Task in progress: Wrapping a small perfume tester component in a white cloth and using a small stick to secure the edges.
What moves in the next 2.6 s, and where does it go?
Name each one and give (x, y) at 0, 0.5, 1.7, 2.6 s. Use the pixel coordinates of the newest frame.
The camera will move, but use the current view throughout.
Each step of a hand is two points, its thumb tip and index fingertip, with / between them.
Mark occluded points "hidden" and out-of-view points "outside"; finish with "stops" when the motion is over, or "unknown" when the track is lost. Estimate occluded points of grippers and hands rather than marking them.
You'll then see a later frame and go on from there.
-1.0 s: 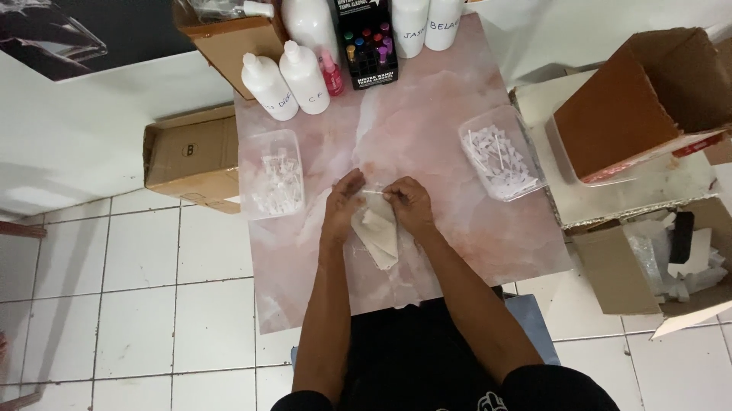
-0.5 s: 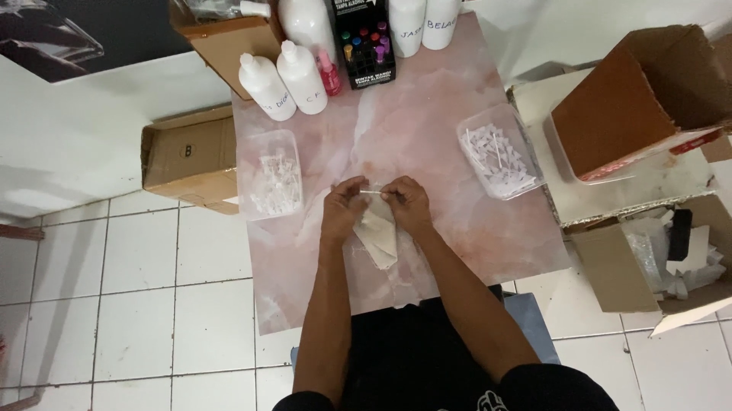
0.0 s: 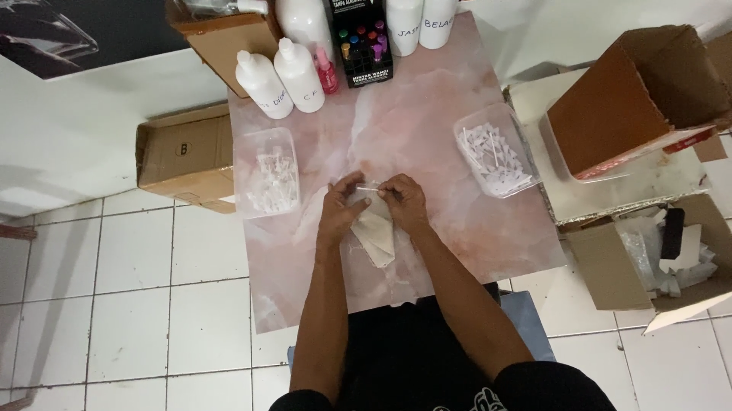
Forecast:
left hand: (371, 200)/(362, 175) (354, 184)/(354, 178) (364, 186)/(364, 181) (364, 193)/(354, 174)

